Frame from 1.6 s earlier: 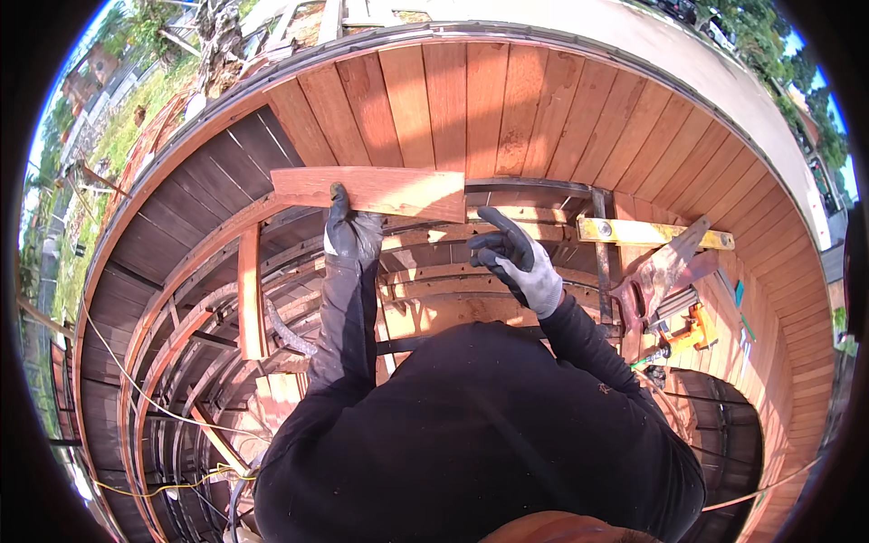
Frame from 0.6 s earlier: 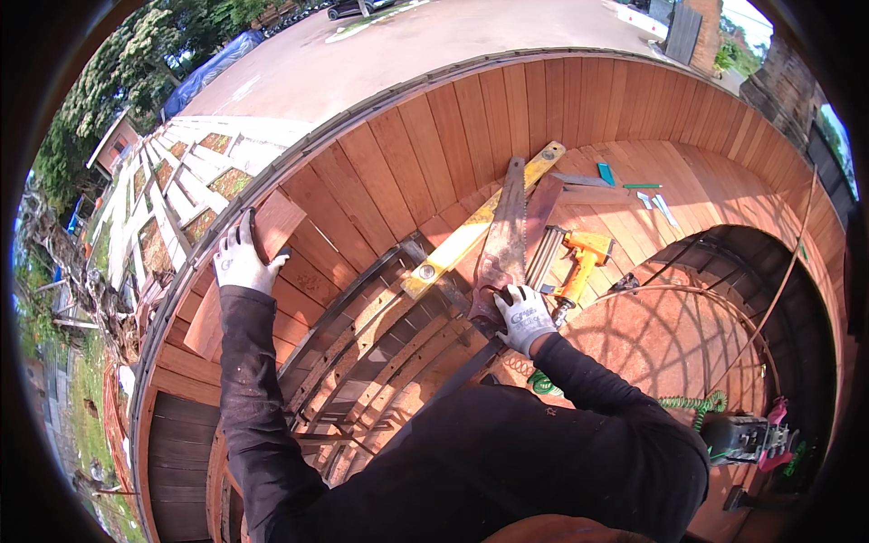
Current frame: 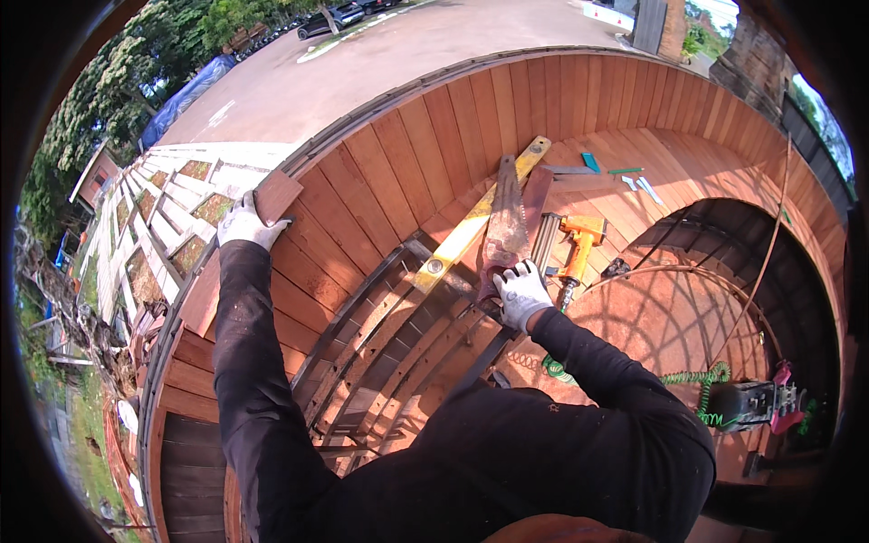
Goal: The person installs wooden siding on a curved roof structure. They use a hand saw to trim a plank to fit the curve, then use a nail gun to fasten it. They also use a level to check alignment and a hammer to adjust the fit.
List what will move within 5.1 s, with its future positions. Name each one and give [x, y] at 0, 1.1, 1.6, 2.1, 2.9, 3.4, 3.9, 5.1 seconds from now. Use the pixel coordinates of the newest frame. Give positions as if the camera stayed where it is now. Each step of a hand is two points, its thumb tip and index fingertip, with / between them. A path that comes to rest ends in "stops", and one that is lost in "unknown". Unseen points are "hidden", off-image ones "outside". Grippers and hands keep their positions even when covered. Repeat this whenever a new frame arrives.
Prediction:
hand saw with wooden handle: [504, 236] [474, 229] [420, 249] [408, 244] [410, 246] [356, 219] [356, 217] [371, 230]
right hand: [502, 303]/[498, 278] [538, 325]/[534, 298] [486, 321]/[484, 298] [480, 307]/[474, 289] [485, 303]/[483, 283] [419, 275]/[417, 257] [415, 271]/[415, 251] [433, 281]/[428, 261]

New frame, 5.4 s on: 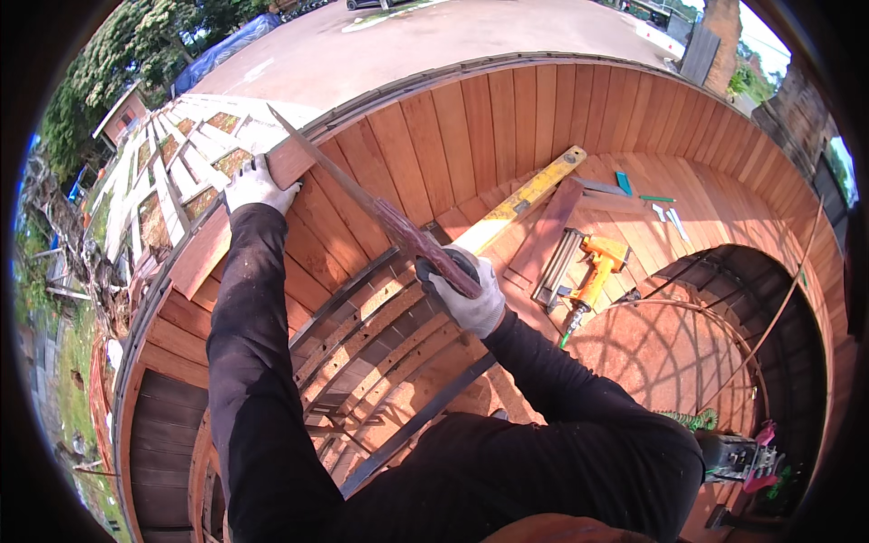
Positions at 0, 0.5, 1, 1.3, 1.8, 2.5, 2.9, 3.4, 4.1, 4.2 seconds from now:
hand saw with wooden handle: [373, 208] [386, 227] [383, 222] [371, 205] [384, 223] [367, 184] [374, 187] [361, 189] [396, 230] [386, 221]
right hand: [429, 279]/[428, 256] [444, 303]/[440, 279] [443, 297]/[438, 277] [427, 276]/[428, 254] [440, 295]/[437, 274] [425, 249]/[429, 229] [437, 252]/[436, 239] [415, 262]/[420, 233] [451, 298]/[451, 275] [444, 288]/[446, 265]

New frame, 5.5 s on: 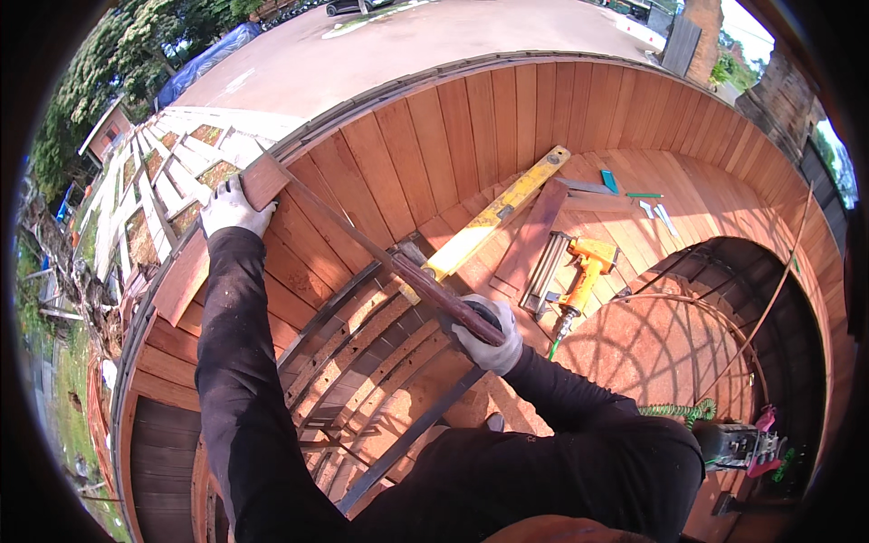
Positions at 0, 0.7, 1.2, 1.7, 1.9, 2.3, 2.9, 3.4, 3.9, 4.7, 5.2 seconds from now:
hand saw with wooden handle: [380, 255] [350, 222] [360, 239] [387, 268] [376, 249] [382, 255] [360, 223] [358, 225] [373, 242] [344, 219] [346, 220]
right hand: [446, 328]/[440, 305] [413, 298]/[414, 276] [425, 315]/[424, 292] [447, 340]/[446, 319] [436, 325]/[435, 304] [440, 325]/[437, 305] [423, 292]/[426, 272] [428, 301]/[428, 284] [436, 316]/[436, 298] [405, 295]/[405, 274] [408, 301]/[411, 279]

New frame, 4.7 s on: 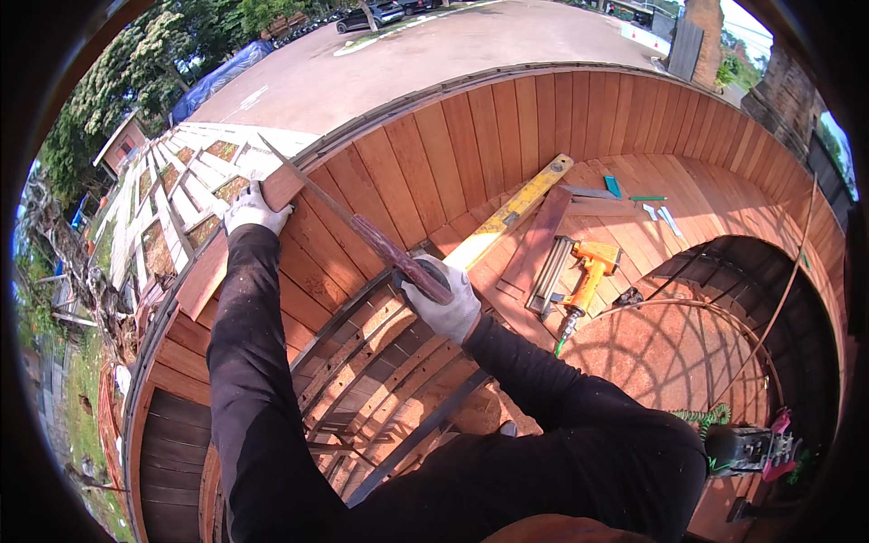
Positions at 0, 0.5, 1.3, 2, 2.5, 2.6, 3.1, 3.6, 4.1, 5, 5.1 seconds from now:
hand saw with wooden handle: [353, 224] [354, 224] [357, 228] [394, 271] [393, 265] [369, 237] [357, 223] [353, 221] [355, 224] [355, 224] [383, 250]
right hand: [410, 292]/[410, 273] [412, 297]/[415, 277] [415, 296]/[416, 279] [452, 340]/[451, 317] [455, 338]/[452, 316] [424, 305]/[424, 286] [424, 293]/[423, 276] [411, 286]/[415, 268] [412, 290]/[413, 273] [410, 288]/[412, 272] [445, 319]/[442, 300]

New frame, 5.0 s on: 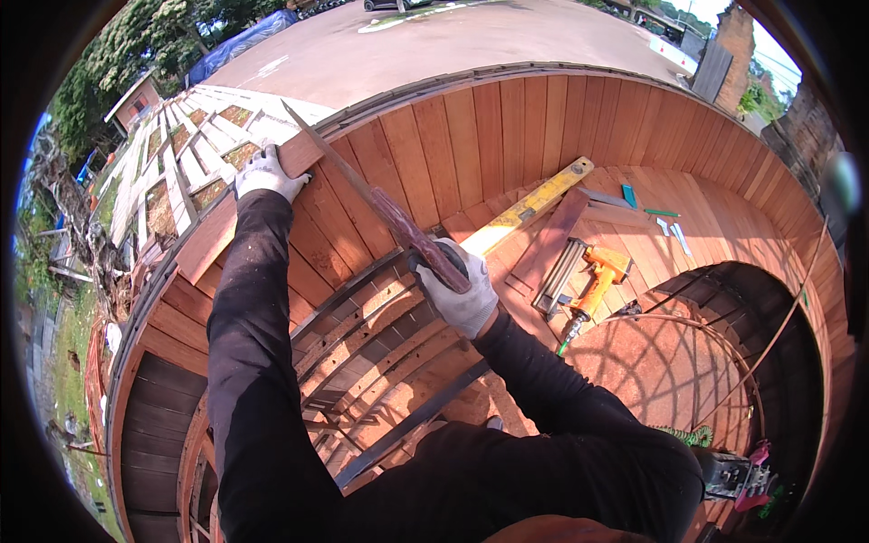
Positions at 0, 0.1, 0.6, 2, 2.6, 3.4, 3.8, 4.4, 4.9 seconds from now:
hand saw with wooden handle: [373, 201] [399, 231] [408, 239] [409, 231] [370, 207] [367, 184] [372, 187] [370, 202] [385, 209]
right hand: [423, 273]/[426, 257] [455, 309]/[454, 288] [461, 313]/[460, 294] [468, 303]/[466, 286] [413, 280]/[412, 263] [412, 253]/[415, 237] [415, 253]/[418, 243] [413, 266]/[413, 251] [442, 285]/[441, 264]

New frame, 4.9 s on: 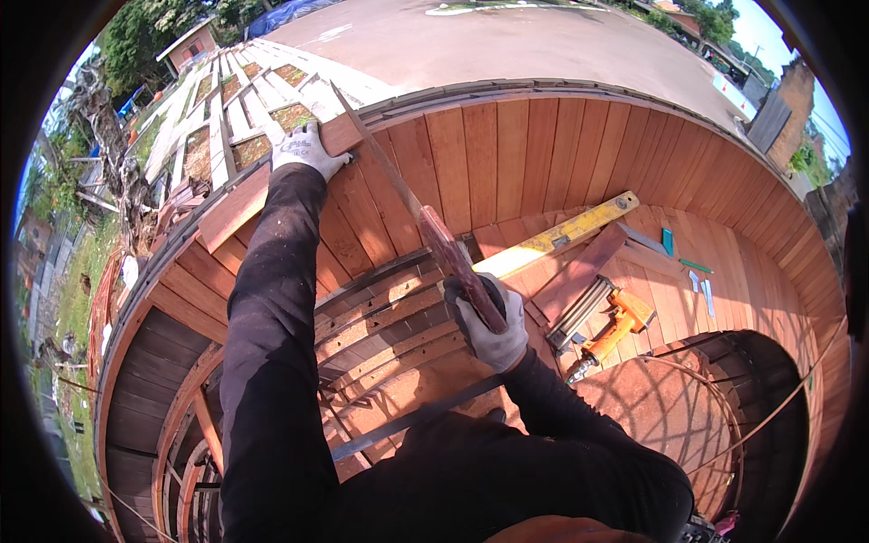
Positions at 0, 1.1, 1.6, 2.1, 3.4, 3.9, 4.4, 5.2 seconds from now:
short reddish wooden plank: [277, 176] [282, 180] [279, 186] [279, 186] [288, 185] stops
hand saw with wooden handle: [420, 214] [436, 203] [439, 222] [433, 212] [449, 217] [438, 200] [450, 213] [430, 186]
right hand: [461, 306]/[465, 285] [481, 280]/[485, 257] [498, 316]/[492, 297] [500, 299]/[496, 282] [516, 304]/[509, 286] [501, 297]/[499, 272] [511, 298]/[508, 279] [502, 263]/[499, 244]

